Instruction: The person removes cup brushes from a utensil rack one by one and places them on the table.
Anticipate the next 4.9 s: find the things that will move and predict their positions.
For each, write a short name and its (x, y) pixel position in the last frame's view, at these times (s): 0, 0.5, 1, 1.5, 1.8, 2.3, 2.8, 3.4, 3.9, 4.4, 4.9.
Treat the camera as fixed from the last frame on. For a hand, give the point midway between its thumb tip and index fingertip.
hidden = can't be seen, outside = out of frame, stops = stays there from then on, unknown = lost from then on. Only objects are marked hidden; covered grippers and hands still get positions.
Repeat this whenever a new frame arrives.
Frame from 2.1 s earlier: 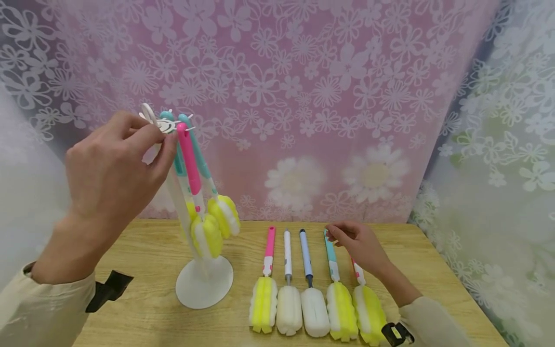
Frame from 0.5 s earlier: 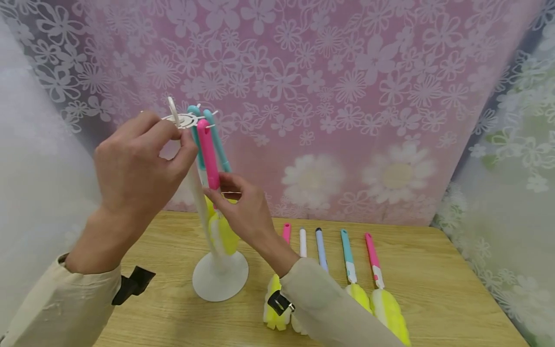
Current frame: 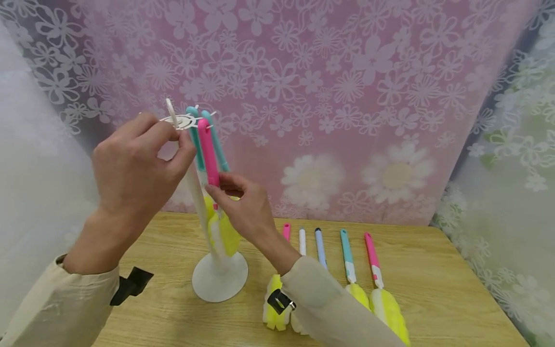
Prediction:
pink-handled yellow sponge brush: (213, 189) (226, 196) (229, 212) (269, 214) (311, 208) (381, 208) (427, 246) (414, 279) (404, 283) stops
left hand: (186, 137) (187, 138) (186, 137) (192, 122) (203, 123) (203, 125) (202, 123) (201, 124) (199, 126) (200, 126) (210, 125)
right hand: (216, 183) (226, 188) (229, 209) (267, 206) (309, 200) (382, 197) (427, 223) (410, 259) (400, 268) (400, 269) (403, 249)

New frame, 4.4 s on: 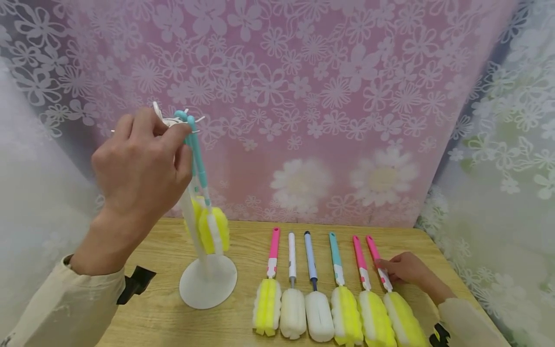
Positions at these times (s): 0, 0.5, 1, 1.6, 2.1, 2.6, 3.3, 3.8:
teal-handled yellow sponge brush: (206, 191) (206, 191) (206, 191) (206, 191) (206, 191) (199, 198) (200, 198) (217, 200)
left hand: (188, 130) (198, 129) (188, 137) (179, 141) stops
right hand: (387, 270) (388, 250) (369, 244) (339, 235) (263, 214) (208, 191) (204, 192) (223, 192)

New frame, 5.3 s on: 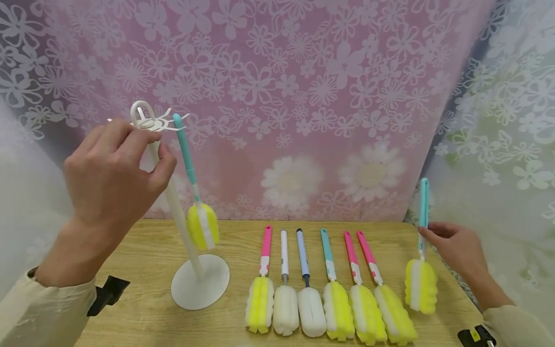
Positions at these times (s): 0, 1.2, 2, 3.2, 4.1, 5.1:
teal-handled yellow sponge brush: (422, 244) (397, 277) stops
teal-handled yellow sponge brush: (194, 185) (194, 185) (194, 185) (194, 185) (190, 194) (233, 225)
left hand: (163, 139) (161, 139) (156, 125) (160, 141) stops
right hand: (426, 229) (396, 267) (394, 244) (264, 209) (192, 185) (243, 204)

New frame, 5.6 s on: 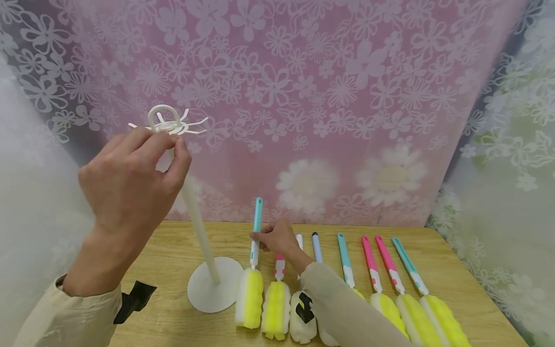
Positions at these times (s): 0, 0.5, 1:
teal-handled yellow sponge brush: (254, 258) (257, 273) (252, 276)
right hand: (260, 236) (265, 255) (265, 256)

